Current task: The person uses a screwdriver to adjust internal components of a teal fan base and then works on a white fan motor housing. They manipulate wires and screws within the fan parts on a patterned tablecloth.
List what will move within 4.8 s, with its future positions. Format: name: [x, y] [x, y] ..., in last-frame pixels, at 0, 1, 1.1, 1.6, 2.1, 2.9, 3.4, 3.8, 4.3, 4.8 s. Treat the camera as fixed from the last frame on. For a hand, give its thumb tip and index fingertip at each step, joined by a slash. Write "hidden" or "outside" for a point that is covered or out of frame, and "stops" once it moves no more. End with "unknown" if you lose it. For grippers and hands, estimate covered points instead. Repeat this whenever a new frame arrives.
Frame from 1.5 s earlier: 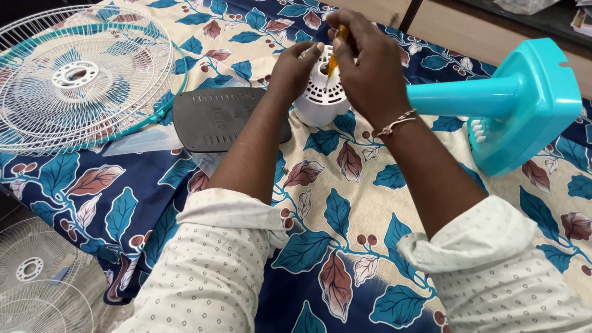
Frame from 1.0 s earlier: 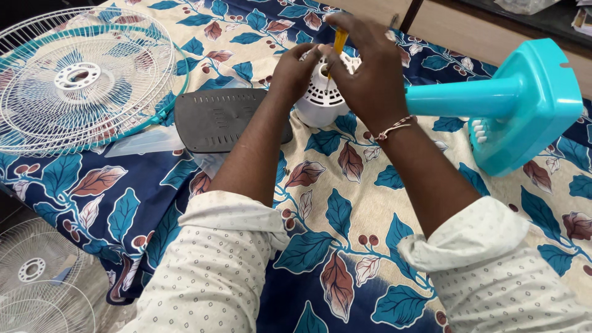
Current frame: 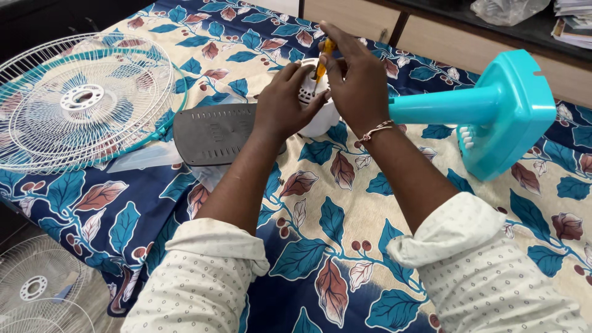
yellow-handled screwdriver: [322, 65] [318, 56] [319, 58] [312, 50] [314, 62] [302, 66] [301, 65] [305, 68] [307, 66] [304, 71]
left hand: [325, 96]/[311, 66] [331, 108]/[306, 63] [331, 108]/[307, 64] [332, 112]/[308, 67] [332, 107]/[307, 70] [320, 107]/[295, 74] [320, 104]/[292, 70] [320, 104]/[290, 70] [320, 104]/[291, 72] [320, 106]/[287, 69]
right hand: [320, 60]/[323, 25] [319, 52]/[316, 17] [319, 57]/[315, 27] [302, 54]/[299, 21] [308, 48]/[308, 22] [295, 49]/[288, 26] [296, 47]/[291, 20] [293, 55]/[296, 29] [297, 50]/[297, 23] [301, 56]/[293, 31]

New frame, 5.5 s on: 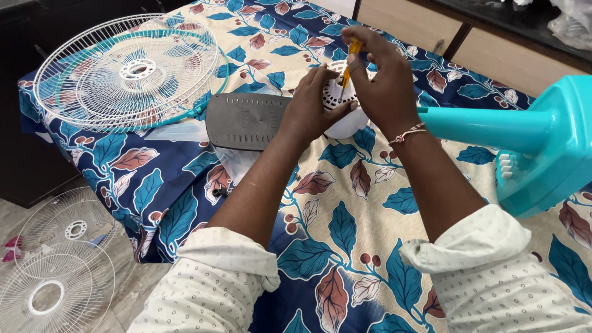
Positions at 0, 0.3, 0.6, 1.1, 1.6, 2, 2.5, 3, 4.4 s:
yellow-handled screwdriver: [349, 69] [354, 62] [378, 72] [372, 69] [369, 71] [367, 72] [367, 72] [368, 72] [339, 56]
left hand: [357, 107]/[331, 68] [356, 105]/[336, 74] [344, 103]/[345, 90] [332, 97]/[334, 94] [330, 106]/[324, 100] [290, 175]/[288, 171] [292, 141]/[295, 133] [356, 102]/[324, 51] [352, 108]/[328, 65]
right hand: [353, 56]/[349, 30] [360, 49]/[364, 14] [371, 67]/[369, 52] [356, 86]/[352, 74] [358, 89]/[353, 76] [356, 90]/[350, 76] [356, 90]/[351, 76] [355, 97]/[352, 76] [336, 40]/[337, 38]

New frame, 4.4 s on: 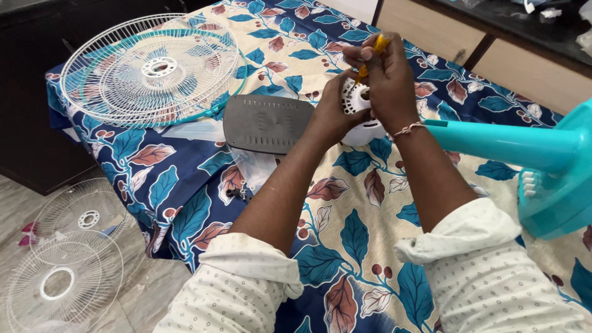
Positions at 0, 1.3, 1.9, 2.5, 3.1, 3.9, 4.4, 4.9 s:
right hand: [366, 48]/[366, 46] [348, 53]/[357, 42] [355, 55]/[359, 24] [352, 58]/[367, 34] [360, 59]/[378, 37] [356, 62]/[373, 36] [355, 62]/[375, 36] [357, 53]/[357, 24]

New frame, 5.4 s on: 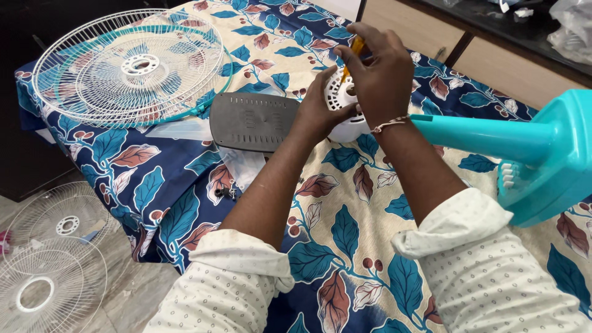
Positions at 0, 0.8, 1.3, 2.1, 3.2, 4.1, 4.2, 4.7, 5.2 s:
yellow-handled screwdriver: [352, 57] [342, 62] [336, 61] [337, 48] [346, 63] [344, 54] [343, 58] [353, 59] [351, 64]
right hand: [334, 50]/[350, 27] [333, 54]/[331, 23] [319, 66]/[321, 39] [329, 51]/[326, 32] [339, 55]/[340, 35] [329, 57]/[334, 28] [336, 54]/[336, 24] [338, 52]/[346, 25] [349, 58]/[339, 31]

